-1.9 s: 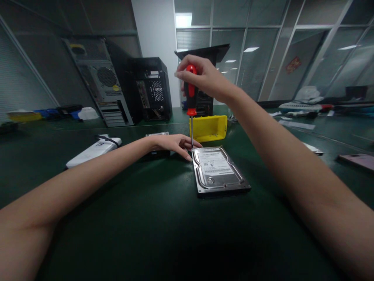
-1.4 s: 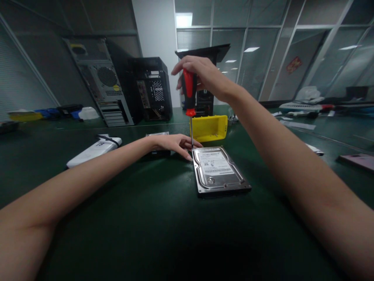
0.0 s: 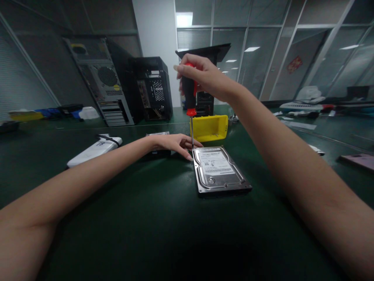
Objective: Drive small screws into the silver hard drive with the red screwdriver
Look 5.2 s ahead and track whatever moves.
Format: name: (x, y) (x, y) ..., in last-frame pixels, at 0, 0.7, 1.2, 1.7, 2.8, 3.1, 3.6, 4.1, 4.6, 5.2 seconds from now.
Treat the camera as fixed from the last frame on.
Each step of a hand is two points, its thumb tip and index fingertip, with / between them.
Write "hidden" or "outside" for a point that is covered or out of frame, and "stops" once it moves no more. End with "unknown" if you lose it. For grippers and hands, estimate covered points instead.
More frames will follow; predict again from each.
right hand: (178, 69)/(182, 76) (184, 63)/(175, 77) (175, 72)/(175, 79) (181, 64)/(170, 70) (189, 66)/(181, 77) (182, 69)/(176, 73) (178, 72)/(179, 79) (182, 69)/(172, 71) (189, 68)/(178, 76) (180, 66)/(176, 76)

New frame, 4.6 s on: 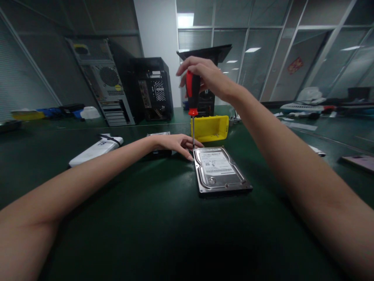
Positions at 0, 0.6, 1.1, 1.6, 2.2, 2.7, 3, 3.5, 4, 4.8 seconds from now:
right hand: (191, 69)/(179, 77) (182, 66)/(177, 76) (182, 69)/(176, 74) (183, 68)/(178, 74) (184, 68)/(183, 77) (179, 70)/(178, 71) (183, 62)/(178, 77) (184, 68)/(175, 73) (181, 71)/(179, 75) (189, 68)/(177, 72)

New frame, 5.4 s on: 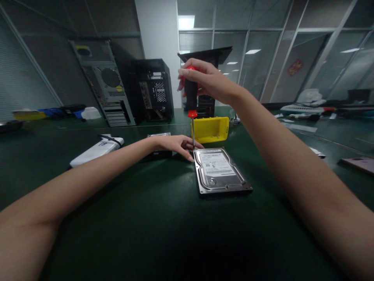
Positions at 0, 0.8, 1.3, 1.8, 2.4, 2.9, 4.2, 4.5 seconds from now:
right hand: (182, 74)/(181, 78) (188, 67)/(178, 75) (184, 69)/(177, 74) (183, 69)/(177, 76) (190, 70)/(179, 77) (185, 71)/(179, 77) (189, 69)/(184, 81) (186, 70)/(183, 82)

